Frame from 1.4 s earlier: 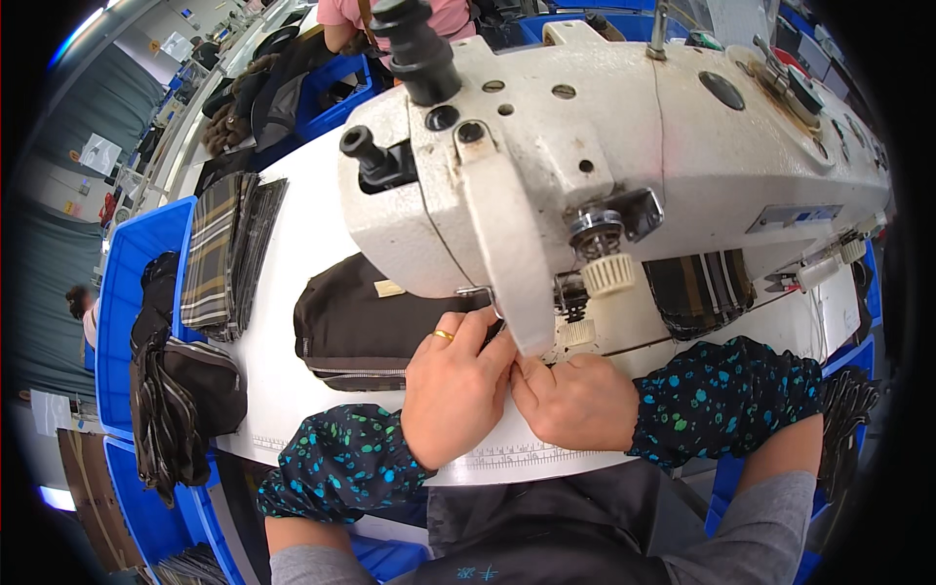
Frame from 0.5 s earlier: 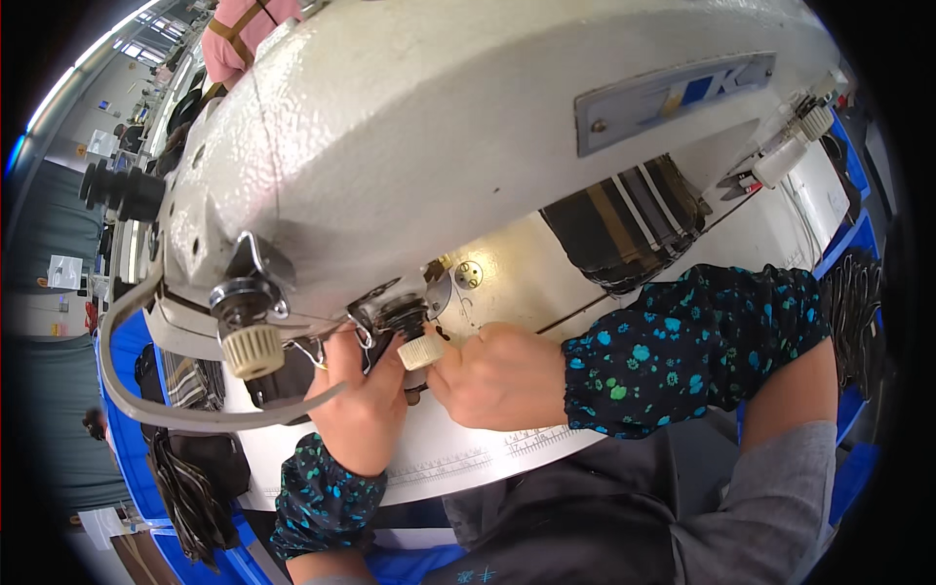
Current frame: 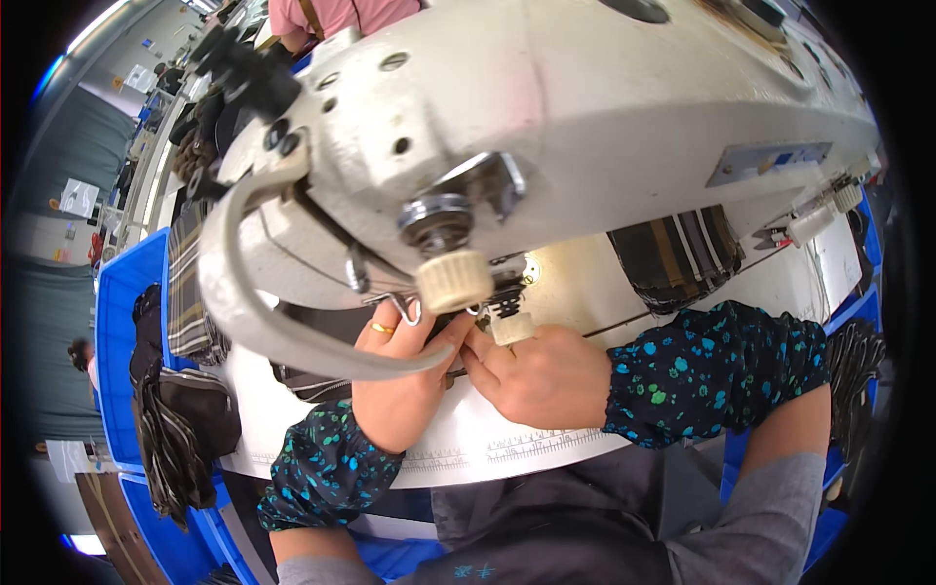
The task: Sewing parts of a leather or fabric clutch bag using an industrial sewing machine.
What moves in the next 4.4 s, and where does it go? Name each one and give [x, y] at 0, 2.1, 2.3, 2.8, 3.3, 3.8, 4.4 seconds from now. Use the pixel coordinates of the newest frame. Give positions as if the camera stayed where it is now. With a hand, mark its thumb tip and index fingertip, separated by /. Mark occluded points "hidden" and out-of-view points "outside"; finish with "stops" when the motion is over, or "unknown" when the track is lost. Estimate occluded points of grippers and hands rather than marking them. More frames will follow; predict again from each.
dark fabric zippered pouch: [329, 339] [431, 414] [434, 415] [439, 410] [422, 425] [408, 371] [410, 366]
left hand: [442, 354]/[463, 309] [452, 335]/[448, 318] [437, 333]/[425, 335] [442, 355]/[435, 342] [456, 378]/[443, 372] [467, 378]/[478, 337] [450, 362]/[470, 338]
right hand: [498, 378]/[479, 352] [502, 343]/[491, 330] [498, 337]/[476, 321] [488, 355]/[486, 343] [509, 367]/[498, 358] [509, 367]/[492, 353] [507, 397]/[497, 380]

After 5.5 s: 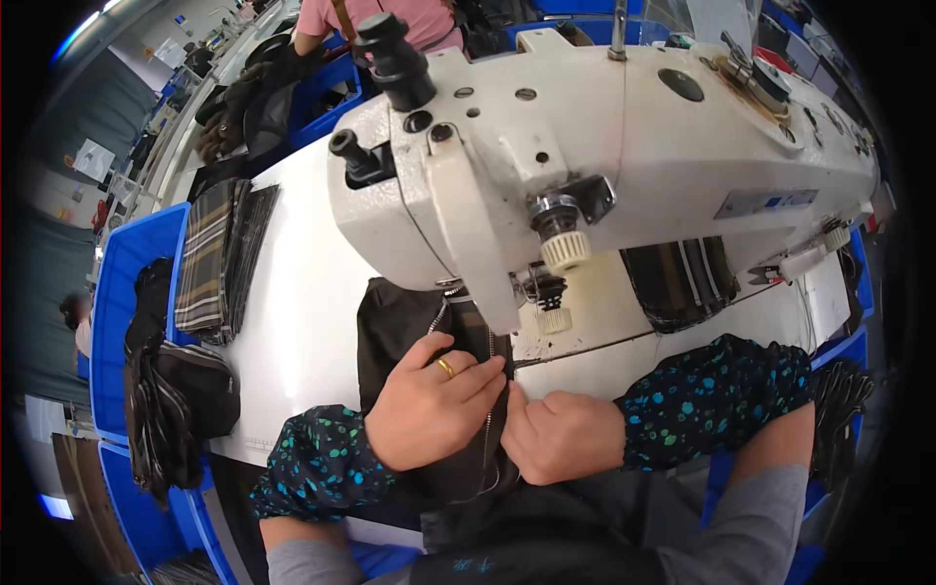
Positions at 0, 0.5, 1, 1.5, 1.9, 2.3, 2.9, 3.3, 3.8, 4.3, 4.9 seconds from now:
dark fabric zippered pouch: [436, 373] [431, 362] [430, 338] [429, 326] [408, 293] [413, 292] [411, 293] [412, 293] [410, 306] [403, 312] [394, 300]
left hand: [477, 405]/[494, 375] [485, 393]/[503, 363] [477, 391]/[496, 363] [484, 392]/[503, 363] [480, 336]/[496, 314] [460, 329]/[461, 311] [462, 356]/[473, 357] [460, 339]/[487, 309] [461, 370]/[481, 354] [475, 381]/[500, 365] [473, 357]/[499, 331]
right hand: [526, 435]/[528, 407] [528, 429]/[531, 410] [528, 427]/[523, 400] [530, 433]/[526, 402] [523, 383]/[518, 354] [515, 346]/[499, 324] [520, 350]/[527, 349] [523, 336]/[534, 343] [535, 385]/[513, 357] [529, 409]/[503, 375] [526, 371]/[509, 347]

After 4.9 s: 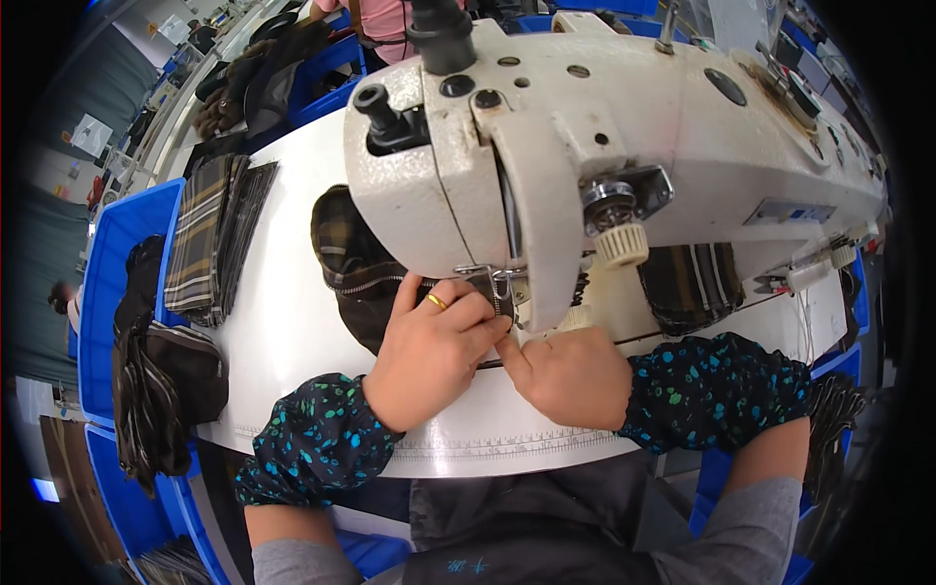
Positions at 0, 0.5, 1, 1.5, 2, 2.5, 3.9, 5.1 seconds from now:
dark fabric zippered pouch: [395, 285] [377, 278] [376, 283] [378, 303] [380, 299] [383, 314] [387, 322] [387, 299]
left hand: [474, 348]/[503, 323] [462, 321]/[490, 295] [480, 330]/[486, 306] [487, 346]/[492, 295] [462, 341]/[481, 304] [472, 361]/[494, 316] [483, 355]/[501, 321] [450, 340]/[458, 309]
right hand: [527, 365]/[512, 339] [526, 344]/[506, 311] [524, 335]/[507, 305] [521, 341]/[517, 325] [506, 376]/[488, 350] [510, 386]/[494, 361] [526, 385]/[512, 355] [523, 365]/[510, 335]

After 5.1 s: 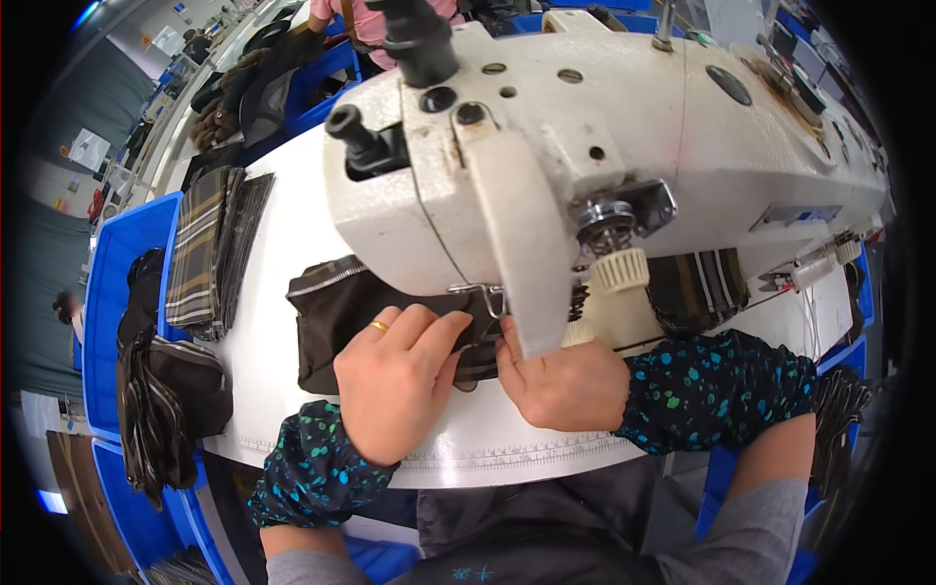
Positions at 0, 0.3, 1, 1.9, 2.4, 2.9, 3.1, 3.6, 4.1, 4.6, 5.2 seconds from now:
dark fabric zippered pouch: [388, 310] [386, 320] [387, 311] [372, 297] [372, 295] [367, 291] [367, 290] [428, 407] [426, 386] [436, 395] [450, 390]
left hand: [452, 350]/[460, 319] [478, 368]/[497, 332] [468, 355]/[498, 322] [468, 329]/[480, 297] [477, 333]/[490, 307] [472, 325]/[484, 296] [460, 327]/[479, 296] [472, 340]/[483, 313] [463, 338]/[482, 300] [486, 357]/[500, 315] [499, 343]/[505, 304]
right hand: [527, 373]/[514, 343] [527, 391]/[518, 364] [530, 384]/[517, 352] [528, 354]/[507, 321] [525, 369]/[509, 335] [525, 367]/[508, 339] [524, 364]/[510, 338] [510, 387]/[492, 363] [511, 407]/[491, 377] [519, 426]/[501, 396] [532, 405]/[520, 378]

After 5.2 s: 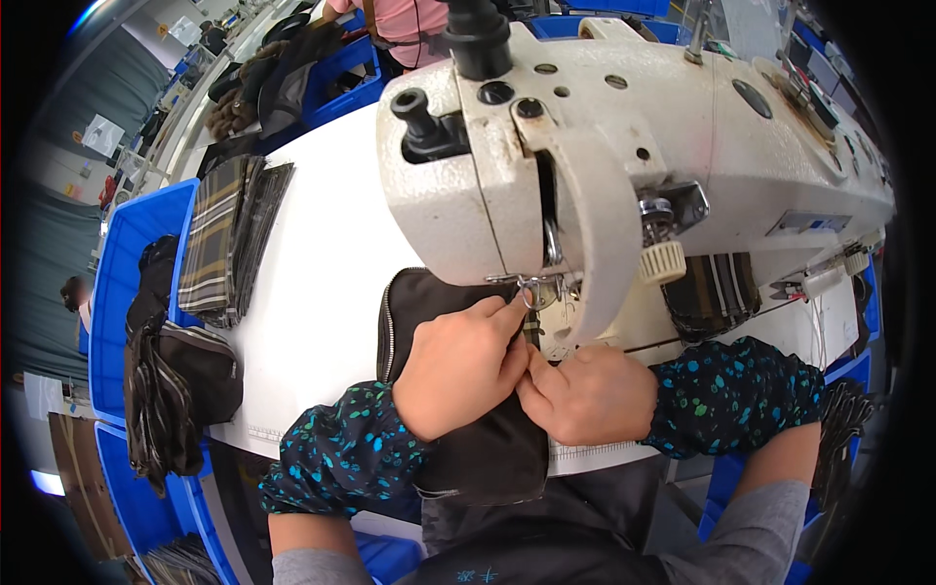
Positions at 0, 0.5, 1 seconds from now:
left hand: [516, 338]/[522, 299] [525, 374]/[525, 335] [518, 374]/[521, 340]
right hand: [545, 401]/[535, 374] [548, 473]/[560, 456] [537, 494]/[544, 483]

